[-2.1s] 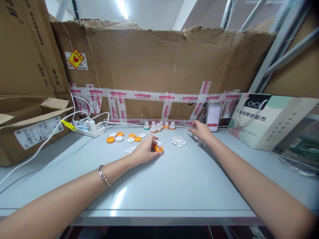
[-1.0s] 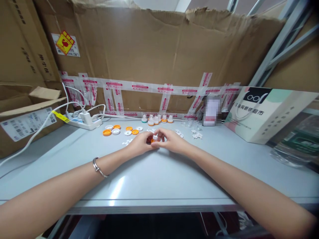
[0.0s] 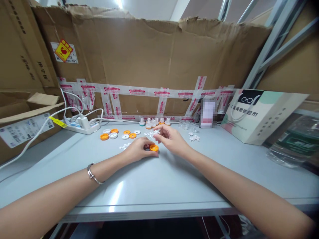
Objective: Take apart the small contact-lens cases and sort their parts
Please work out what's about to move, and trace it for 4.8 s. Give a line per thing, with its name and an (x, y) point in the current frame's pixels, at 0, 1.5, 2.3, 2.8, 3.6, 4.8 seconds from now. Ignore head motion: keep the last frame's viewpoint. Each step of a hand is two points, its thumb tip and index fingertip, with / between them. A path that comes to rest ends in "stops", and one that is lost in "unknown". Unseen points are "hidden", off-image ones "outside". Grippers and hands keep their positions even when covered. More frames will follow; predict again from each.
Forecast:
white lens-holder stem: (157, 133) (154, 133) (153, 133) (154, 135) (155, 137) (168, 115)
white lens basket: (158, 133) (156, 133) (155, 133) (156, 135) (193, 135) hidden
left hand: (159, 154)/(156, 147) (152, 134)/(158, 130) (154, 137)/(157, 131) (152, 139)/(158, 133) (151, 140)/(159, 135) (157, 127)/(176, 108)
right hand: (155, 135)/(155, 132) (158, 129)/(153, 131) (156, 131)/(157, 134) (156, 133)/(158, 135) (195, 136)/(195, 135) (174, 117)/(170, 116)

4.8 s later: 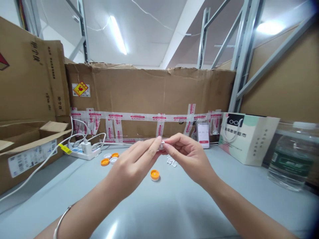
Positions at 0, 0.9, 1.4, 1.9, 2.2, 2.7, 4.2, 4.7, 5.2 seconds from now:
white lens-holder stem: (161, 145) (163, 110) (159, 125) (156, 159) (155, 164) (155, 167) (153, 163) hidden hidden
white lens basket: (163, 145) (165, 111) (160, 125) (158, 159) (156, 164) (156, 167) (171, 151) (160, 164) (196, 165)
left hand: (154, 155)/(166, 141) (157, 116)/(168, 112) (153, 129)/(164, 123) (151, 161)/(160, 156) (149, 166)/(158, 160) (149, 168)/(156, 164) (153, 169)/(155, 161) (157, 172)/(159, 161) (155, 173)/(157, 163)
right hand: (166, 147)/(164, 146) (168, 107)/(166, 112) (165, 119)/(165, 126) (160, 154)/(160, 159) (159, 159)/(158, 165) (159, 162)/(159, 168) (172, 151)/(174, 154) (162, 162)/(163, 164) (198, 164)/(200, 164)

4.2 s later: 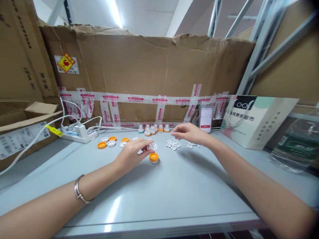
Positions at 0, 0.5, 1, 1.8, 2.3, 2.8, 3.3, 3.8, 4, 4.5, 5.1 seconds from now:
orange lens-case cap: (154, 157) (154, 157) (154, 157) (154, 157) (154, 157) (154, 157) (153, 157) (157, 152) (159, 146) (126, 132) (109, 135)
white lens basket: (172, 133) (160, 145) (198, 148) (198, 149) (198, 150) hidden hidden hidden hidden hidden hidden
left hand: (152, 151)/(155, 142) (156, 154)/(159, 142) (154, 155)/(156, 145) (154, 154)/(157, 147) (158, 164)/(157, 152) (156, 169)/(155, 155) (156, 163)/(152, 158) (155, 168)/(154, 162) (155, 159)/(158, 144) (127, 134)/(127, 135) (110, 135)/(109, 136)
right hand: (174, 133)/(175, 136) (162, 144)/(163, 145) (200, 147)/(202, 147) (176, 137)/(177, 137) (188, 141)/(194, 142) (177, 135)/(181, 138) (157, 158)/(158, 150) (160, 159)/(157, 152) (160, 151)/(156, 146) (157, 160)/(156, 154) (157, 163)/(156, 157)

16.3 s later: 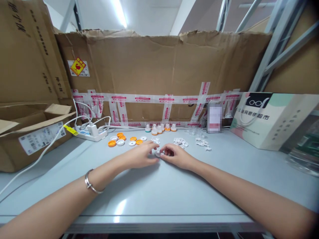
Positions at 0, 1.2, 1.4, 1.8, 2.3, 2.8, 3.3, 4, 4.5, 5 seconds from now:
small white plug: hidden hidden (161, 149) (156, 141) (136, 147) hidden hidden hidden hidden hidden
left hand: (156, 159)/(160, 150) (160, 157)/(158, 153) (160, 156)/(159, 152) (157, 145)/(160, 142) (136, 147)/(136, 147) (139, 145)/(138, 146) (158, 152)/(156, 153) (157, 152)/(156, 154) (156, 150)/(156, 153) (144, 144)/(144, 145)
right hand: (161, 156)/(160, 154) (160, 155)/(162, 154) (161, 151)/(163, 150) (156, 141)/(157, 143) (158, 149)/(158, 148) (158, 154)/(158, 150) (158, 158)/(159, 153) stops

